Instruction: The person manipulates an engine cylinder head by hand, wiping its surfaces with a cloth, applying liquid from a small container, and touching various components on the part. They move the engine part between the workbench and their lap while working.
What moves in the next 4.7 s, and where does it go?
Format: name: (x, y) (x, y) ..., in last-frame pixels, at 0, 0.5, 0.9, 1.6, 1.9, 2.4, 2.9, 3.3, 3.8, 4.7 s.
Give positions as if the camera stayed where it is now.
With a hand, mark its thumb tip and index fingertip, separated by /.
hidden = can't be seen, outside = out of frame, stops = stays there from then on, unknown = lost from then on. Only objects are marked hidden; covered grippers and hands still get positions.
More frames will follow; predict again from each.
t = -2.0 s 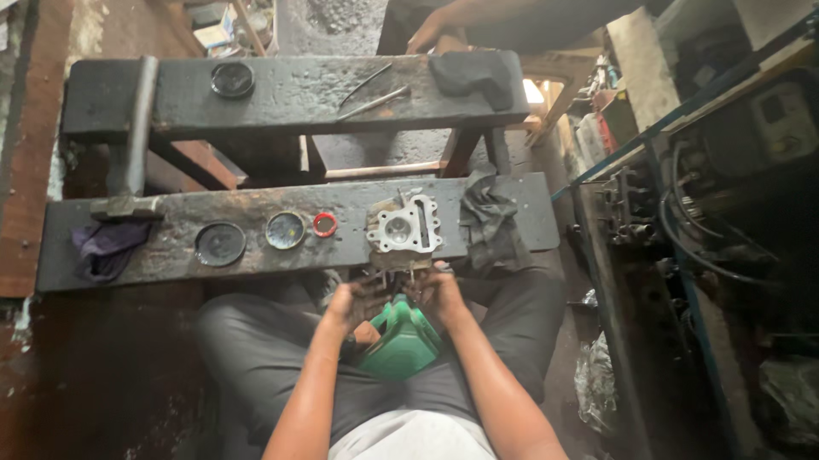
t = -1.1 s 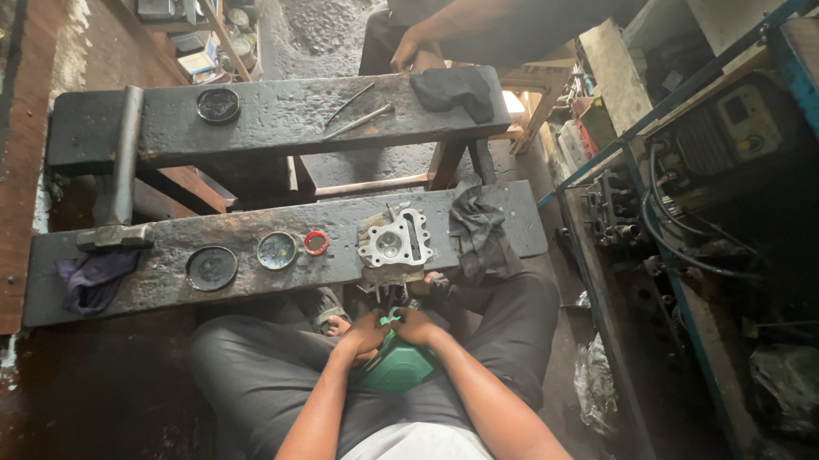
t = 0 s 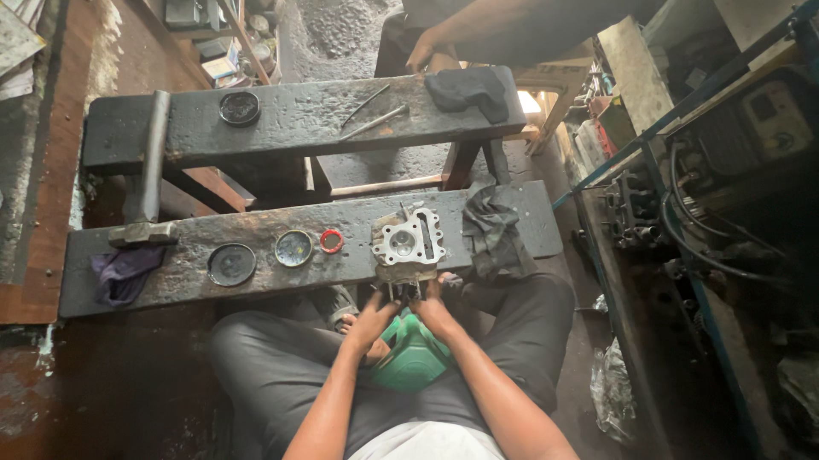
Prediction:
left hand: (398, 305)/(391, 289) (405, 308)/(396, 304) (408, 307)/(402, 299) (388, 297)/(388, 290) (381, 291)/(376, 286) (380, 295)/(376, 289) (386, 296)/(381, 291) (387, 296)/(382, 292) (391, 297)/(384, 294) (377, 288)/(363, 282)
right hand: (414, 302)/(423, 275) (419, 310)/(426, 287) (409, 309)/(413, 298) (406, 311)/(406, 299) (401, 308)/(399, 298) (400, 307)/(407, 300) (401, 310)/(399, 299) (407, 312)/(405, 297) (402, 305)/(408, 296) (405, 304)/(411, 299)

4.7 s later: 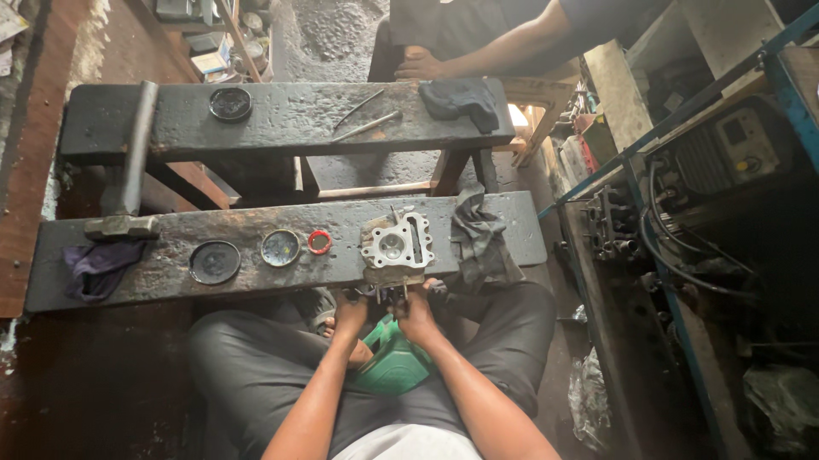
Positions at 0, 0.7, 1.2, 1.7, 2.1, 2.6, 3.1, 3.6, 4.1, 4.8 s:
dark valve lapping hose: (388, 298) (392, 304) (390, 296) (389, 297) (392, 301) (377, 322) stops
left hand: (366, 293)/(351, 286) (396, 311)/(396, 306) (396, 305)/(388, 301) (397, 308)/(393, 308) (394, 309)/(392, 304) (389, 311)/(388, 307) (386, 319)/(378, 316) (386, 328)/(376, 321) (388, 336)/(376, 321) (389, 318)/(381, 308)
right hand: (393, 310)/(400, 305) (390, 321)/(395, 302) (400, 325)/(396, 307) (402, 319)/(398, 306) (408, 301)/(410, 299) (381, 311)/(372, 313) (375, 316)/(371, 317) (388, 304)/(382, 305) (405, 294)/(393, 291) (383, 313)/(376, 316)

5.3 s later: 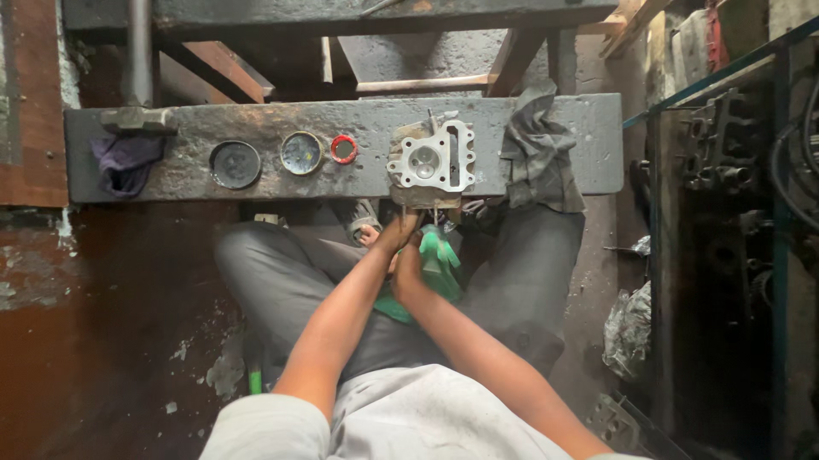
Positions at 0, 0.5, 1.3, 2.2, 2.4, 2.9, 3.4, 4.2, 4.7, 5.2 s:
dark valve lapping hose: (415, 233) (414, 230) (419, 230) (436, 232) (410, 231) (436, 218) (437, 225) (431, 219) stops
left hand: (426, 218)/(427, 215) (422, 224)/(420, 219) (418, 238)/(414, 228) (422, 250)/(418, 236) (417, 220)/(417, 213) (396, 237)/(392, 225) (321, 195)/(297, 161) (323, 192)/(302, 161) (323, 193)/(302, 164) (407, 222)/(395, 178)
right hand: (429, 215)/(422, 211) (422, 221)/(413, 219) (445, 201)/(431, 199) (445, 196)/(441, 190) (424, 221)/(413, 217) (454, 188)/(457, 188) (446, 230)/(444, 218) (428, 226)/(430, 221) stops

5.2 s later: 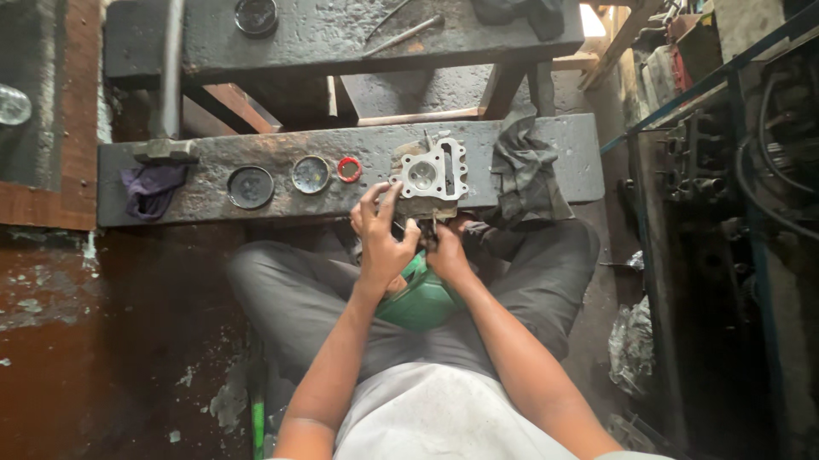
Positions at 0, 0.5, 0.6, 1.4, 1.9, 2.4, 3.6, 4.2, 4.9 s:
left hand: (407, 223)/(395, 183) (417, 234)/(415, 185) (417, 234)/(415, 185) (418, 238)/(415, 184) (465, 240)/(450, 179) (539, 213)/(523, 170) (427, 241)/(426, 235) (428, 242)/(421, 237) (420, 251)/(425, 243)
right hand: (429, 241)/(427, 233) (423, 237)/(430, 231) (426, 238)/(430, 232) (423, 243)/(424, 234) (423, 244)/(429, 231) (422, 238)/(433, 228) (429, 266)/(430, 250) stops

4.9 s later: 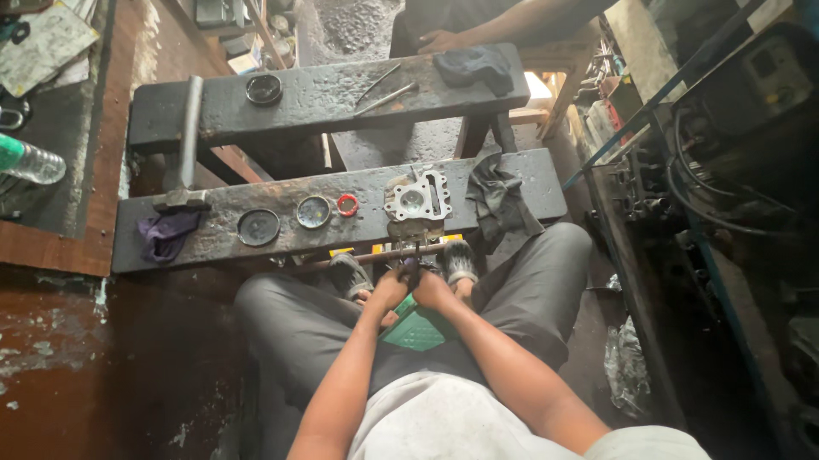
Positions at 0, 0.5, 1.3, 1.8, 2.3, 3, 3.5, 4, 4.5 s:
left hand: (407, 276)/(411, 270) (403, 286)/(399, 280) (411, 266)/(406, 262) (413, 262)/(407, 261) (409, 266)/(406, 264) (410, 264)/(403, 260) (409, 261)/(402, 259) (412, 261)/(410, 256) (412, 263)/(409, 257)
right hand: (415, 286)/(419, 275) (414, 276)/(432, 260) (419, 275)/(443, 253) (418, 275)/(439, 252) (415, 272)/(429, 255) (415, 275)/(427, 257) stops

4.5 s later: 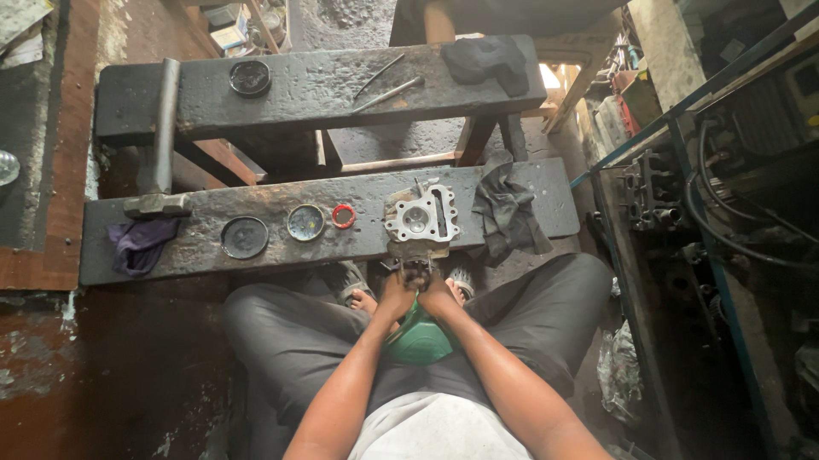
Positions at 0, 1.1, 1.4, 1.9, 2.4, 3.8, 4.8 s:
left hand: (421, 279)/(417, 271) (420, 279)/(413, 272) (411, 275)/(401, 256) (392, 266)/(389, 260) (402, 269)/(401, 260) (418, 273)/(414, 269) (406, 270)/(399, 264)

